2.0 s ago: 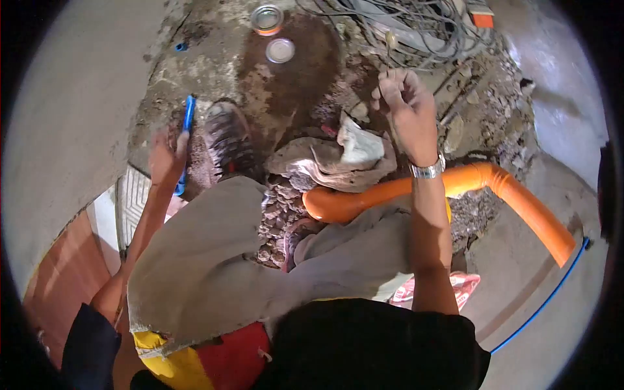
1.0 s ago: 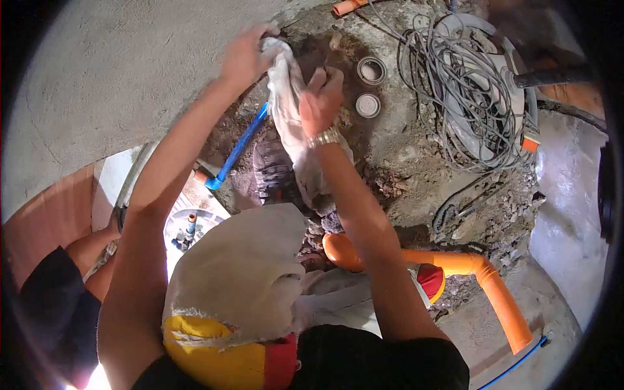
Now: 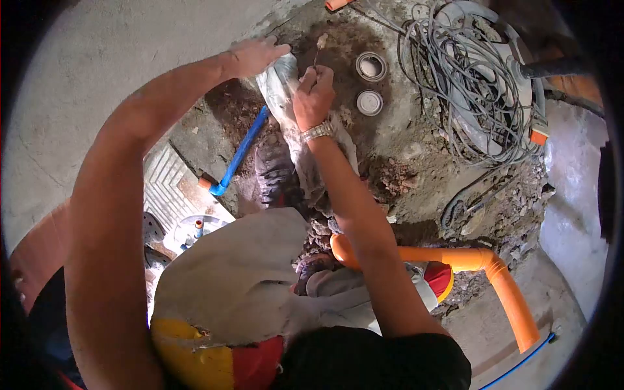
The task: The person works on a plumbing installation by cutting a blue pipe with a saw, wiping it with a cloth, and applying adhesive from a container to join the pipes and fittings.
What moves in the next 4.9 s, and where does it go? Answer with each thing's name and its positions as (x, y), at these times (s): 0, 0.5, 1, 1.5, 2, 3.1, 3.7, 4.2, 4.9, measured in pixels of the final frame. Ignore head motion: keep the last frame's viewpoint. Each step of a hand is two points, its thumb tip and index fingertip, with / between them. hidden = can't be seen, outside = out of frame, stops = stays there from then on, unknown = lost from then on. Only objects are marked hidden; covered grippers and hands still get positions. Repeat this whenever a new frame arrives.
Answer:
dirty white cloth: (297, 136) (299, 126) (360, 219) (358, 206) stops
thin adhesive applicator stick: (318, 54) (326, 54) (316, 71) (279, 61) (282, 60) (402, 66) (275, 38) (272, 48) (267, 62)
left hand: (274, 58)/(281, 46) (277, 57)/(264, 54) (347, 191)/(341, 187) (300, 166)/(293, 164) stops
right hand: (312, 68)/(312, 71) (323, 67)/(326, 69) (325, 87)/(327, 84) (281, 70)/(284, 72) (290, 68)/(292, 67) (399, 80)/(400, 71) (287, 32)/(291, 30) (276, 54)/(281, 52) (280, 78)/(286, 73)

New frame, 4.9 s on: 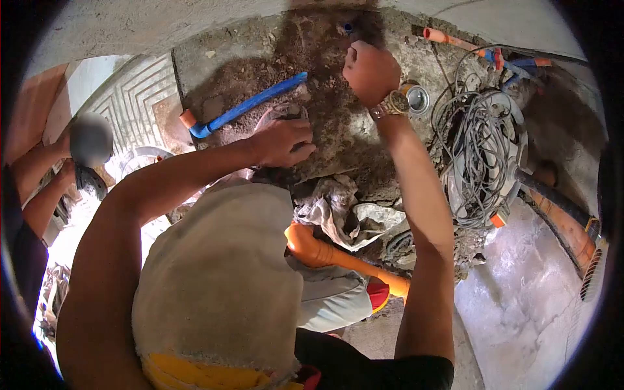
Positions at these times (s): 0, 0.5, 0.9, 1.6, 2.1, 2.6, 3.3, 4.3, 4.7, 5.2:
blue pipe with elbow fitting: (249, 103) (249, 103) (249, 103) (249, 103) (251, 100) (240, 103) (308, 36) (383, 9) (385, 12) (401, 15)
thin adhesive applicator stick: (345, 38) (359, 42) (362, 26) (363, 24) (368, 40) (425, 111) (438, 114) (426, 101) (427, 101) hidden
right hand: (347, 60)/(354, 59) (364, 61)/(369, 59) (380, 36)/(380, 31) (377, 33)/(376, 26) (378, 61)/(379, 60) (427, 125)/(430, 123) (443, 126)/(443, 128) (402, 111)/(400, 110) (402, 106)/(399, 106) (448, 59)/(439, 55)

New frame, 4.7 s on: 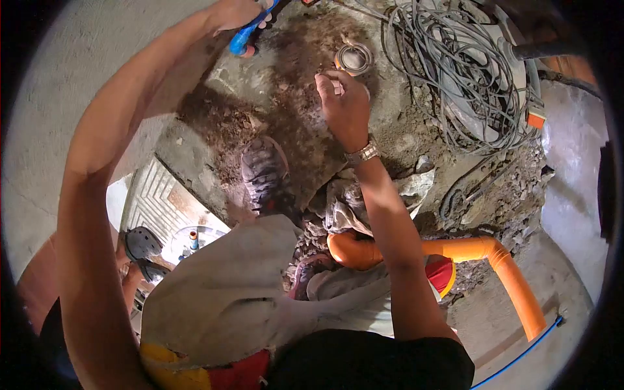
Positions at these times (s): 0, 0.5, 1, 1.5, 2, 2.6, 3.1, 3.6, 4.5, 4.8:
blue pipe with elbow fitting: (263, 14) (278, 3) stops
left hand: (272, 1)/(271, 9) (280, 3)/(286, 6) (279, 4)/(287, 3) outside outside outside outside stops
right hand: (320, 79)/(324, 79) (334, 1)/(330, 5) outside outside outside outside outside outside outside outside

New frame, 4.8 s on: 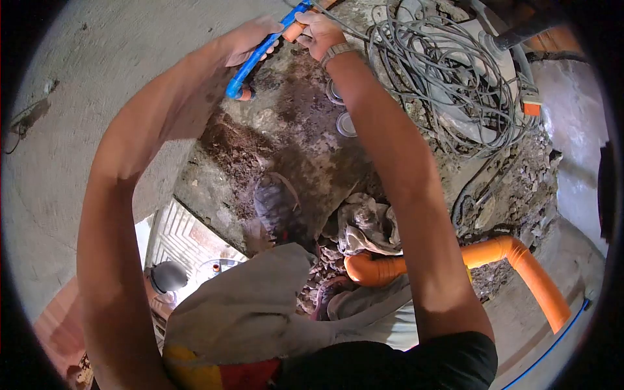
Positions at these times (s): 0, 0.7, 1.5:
blue pipe with elbow fitting: (263, 47) (262, 48) (383, 204)
left hand: (283, 27)/(282, 32) (283, 26)/(280, 32) (376, 221)/(356, 210)
right hand: (294, 16)/(300, 17) (297, 12)/(299, 13) (473, 307)/(475, 307)

